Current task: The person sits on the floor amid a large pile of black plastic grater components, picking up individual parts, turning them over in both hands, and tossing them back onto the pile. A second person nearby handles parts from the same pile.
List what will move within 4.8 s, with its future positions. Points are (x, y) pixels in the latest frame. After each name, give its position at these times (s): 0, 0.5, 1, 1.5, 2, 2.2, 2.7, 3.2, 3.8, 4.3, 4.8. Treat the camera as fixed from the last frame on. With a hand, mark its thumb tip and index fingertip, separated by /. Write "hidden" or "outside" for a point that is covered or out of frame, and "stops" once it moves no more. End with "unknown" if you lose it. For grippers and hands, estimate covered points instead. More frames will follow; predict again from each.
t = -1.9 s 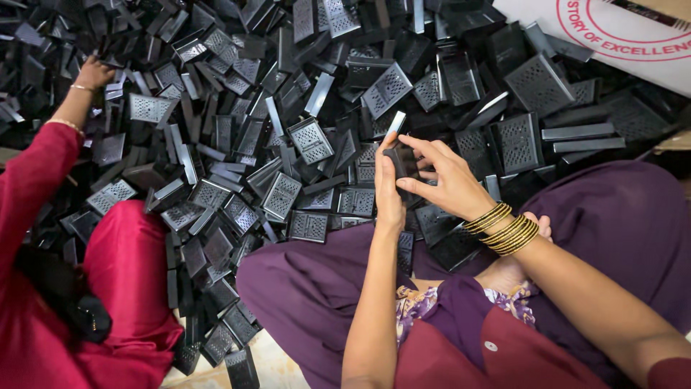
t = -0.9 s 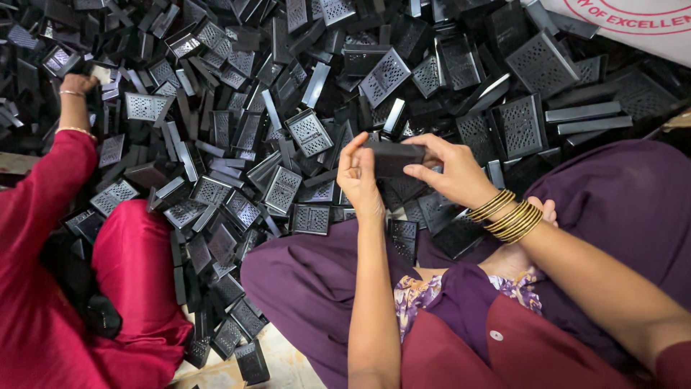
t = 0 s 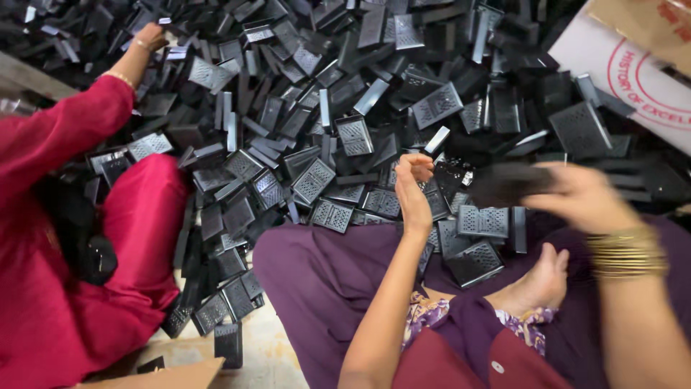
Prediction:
left hand: (398, 166)/(425, 168) (436, 158)/(452, 159) (429, 158)/(430, 150) (334, 95)/(340, 82) (276, 95)/(268, 73) (301, 103)/(292, 92) (305, 88)/(308, 83) (257, 88)/(246, 76) (336, 129)/(333, 121) (338, 113)/(319, 102) (334, 128)/(345, 123)
right hand: (532, 201)/(529, 174) (600, 247)/(512, 208) (418, 268)/(401, 252) (408, 269)/(384, 246) (398, 276)/(379, 246) (398, 277)/(377, 245) (401, 274)/(380, 245) (398, 275)/(379, 244) stops

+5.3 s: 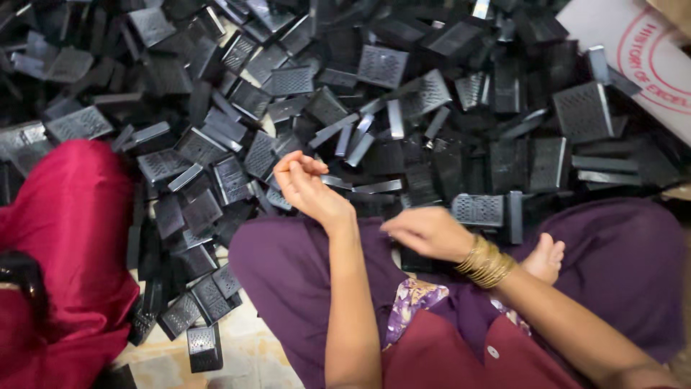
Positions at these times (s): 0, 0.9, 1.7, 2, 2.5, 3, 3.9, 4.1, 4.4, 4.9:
black perforated grater half: hidden hidden hidden hidden (522, 108) (473, 126) (409, 158) (417, 159) (421, 152) (415, 165)
black perforated grater half: hidden hidden hidden hidden hidden (368, 152) (389, 175) (396, 165) (399, 169) (406, 168)
left hand: (291, 164)/(298, 156) (308, 162)/(314, 155) (311, 159)/(315, 152) (320, 150)/(325, 145) (282, 161)/(273, 154) (351, 154)/(342, 152) (370, 145)/(385, 128) (395, 148)/(396, 133) (382, 150)/(401, 136) (391, 157)/(402, 138)
right hand: (394, 233)/(387, 227) (317, 111)/(331, 103) (355, 88)/(348, 54) (439, 87)/(460, 46) (535, 128)/(539, 109) (500, 140)/(509, 133) (426, 176)/(430, 160) (411, 190)/(426, 163) (419, 184)/(439, 161) (413, 201)/(421, 141)

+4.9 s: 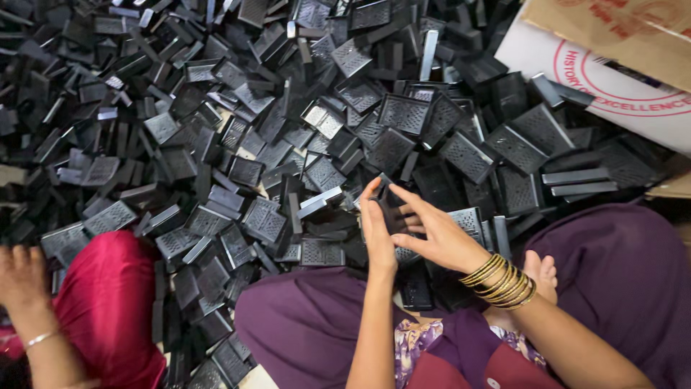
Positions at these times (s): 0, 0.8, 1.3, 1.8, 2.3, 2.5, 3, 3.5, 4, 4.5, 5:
black perforated grater half: (393, 207) (394, 210) (394, 223) (374, 246) (643, 200) hidden hidden hidden hidden hidden hidden
black perforated grater half: (385, 211) (387, 212) (388, 225) (370, 249) (642, 205) hidden hidden hidden hidden hidden hidden
left hand: (369, 203)/(380, 183) (373, 206)/(381, 183) (375, 201)/(377, 184) (321, 219)/(344, 241) (259, 252)/(294, 231) (243, 262)/(270, 241) (279, 227)/(297, 227) (364, 247)/(351, 215) (401, 235)/(388, 211) (341, 228)/(338, 219) (379, 249)/(362, 212)
right hand: (396, 241)/(394, 185) (400, 239)/(395, 186) (392, 246)/(385, 195) (393, 264)/(390, 241) (640, 221)/(618, 180) (495, 252)/(486, 218) (397, 200)/(390, 193) (431, 194)/(432, 192) (423, 186)/(418, 181) (410, 192)/(412, 187) (400, 199)/(387, 171)

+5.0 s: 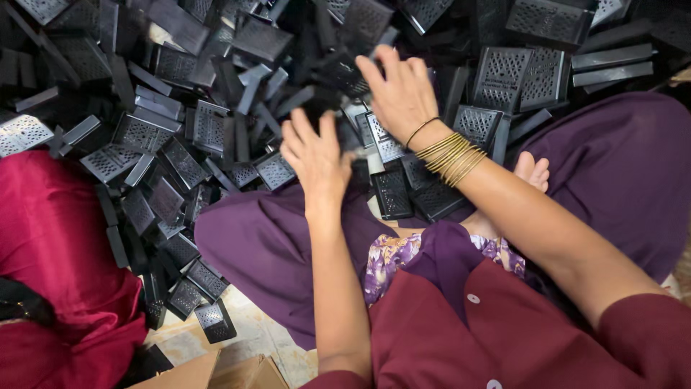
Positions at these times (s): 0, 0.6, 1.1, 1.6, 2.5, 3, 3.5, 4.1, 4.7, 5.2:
black perforated grater half: hidden hidden hidden (303, 104) (304, 123) (312, 124) (315, 125) (317, 147) outside hidden
black perforated grater half: hidden hidden (311, 92) (342, 58) (328, 91) (322, 118) (323, 121) (319, 142) outside hidden
left hand: (352, 154)/(330, 110) (393, 184)/(397, 159) (403, 178)/(407, 169) (307, 117)/(286, 100) (267, 127)/(272, 92) (279, 124)/(285, 91) (284, 122)/(293, 89) (257, 130)/(297, 142) (254, 145)/(300, 119) (445, 200)/(435, 184)
right hand: (375, 92)/(359, 54) (361, 84)/(350, 30) (346, 104)/(350, 82) (361, 67)/(367, 40) (339, 130)/(339, 76) (324, 156)/(312, 96) (326, 157)/(318, 94) (343, 159)/(339, 135) (598, 92)/(572, 66) (436, 132)/(431, 120)

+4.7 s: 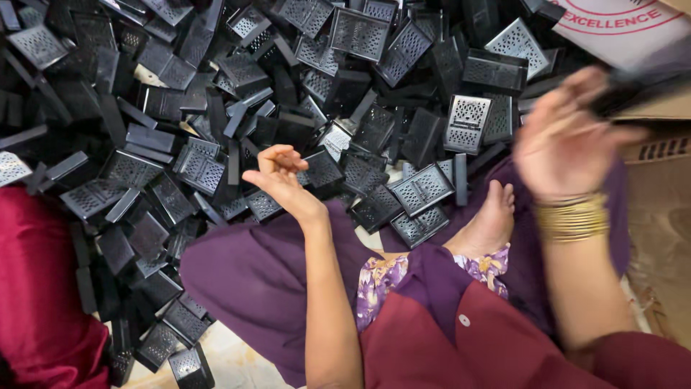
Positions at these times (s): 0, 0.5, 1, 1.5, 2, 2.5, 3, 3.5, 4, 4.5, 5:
black perforated grater half: hidden hidden hidden hidden hidden (382, 114) (413, 98) (399, 100) (391, 126) (389, 110) (386, 114)
left hand: (249, 176)/(292, 153) (427, 225)/(416, 212) (318, 139)/(287, 124) (290, 142)/(284, 133) (326, 171)/(337, 183) (309, 177)/(303, 149) (351, 214)/(351, 188) (359, 203)/(353, 170) (328, 209)/(310, 198) (396, 196)/(389, 182) (289, 169)/(284, 166)
right hand: (543, 122)/(520, 104) (414, 165)/(408, 155) unknown

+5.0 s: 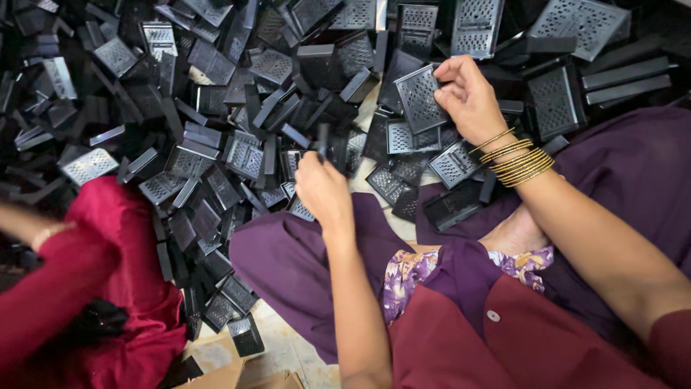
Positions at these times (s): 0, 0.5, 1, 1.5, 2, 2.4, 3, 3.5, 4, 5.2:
black perforated grater half: (422, 98) (418, 126) (416, 119) (393, 132) (390, 140) (383, 136) (382, 141) (370, 177) (404, 194) hidden
black perforated grater half: hidden hidden hidden (373, 138) (353, 135) (373, 142) (374, 147) (368, 180) (402, 197) hidden
black plastic grater piece: (325, 145) (346, 153) hidden hidden hidden hidden hidden hidden hidden hidden
left hand: (324, 159)/(319, 156) (303, 149)/(302, 137) (353, 143)/(358, 136) (367, 131)/(359, 109) (331, 139)/(336, 109) (351, 136)/(356, 111) (351, 140)/(358, 114) (311, 162)/(343, 174) (360, 165)/(376, 176) (283, 160)/(301, 159)
right hand: (437, 94)/(442, 74) (420, 158)/(415, 113) (422, 147)/(423, 104) (388, 160)/(400, 121) (391, 166)/(400, 132) (381, 159)/(382, 106) (378, 168)/(372, 113) (381, 194)/(363, 160) (417, 214)/(419, 192) (429, 102)/(418, 94)

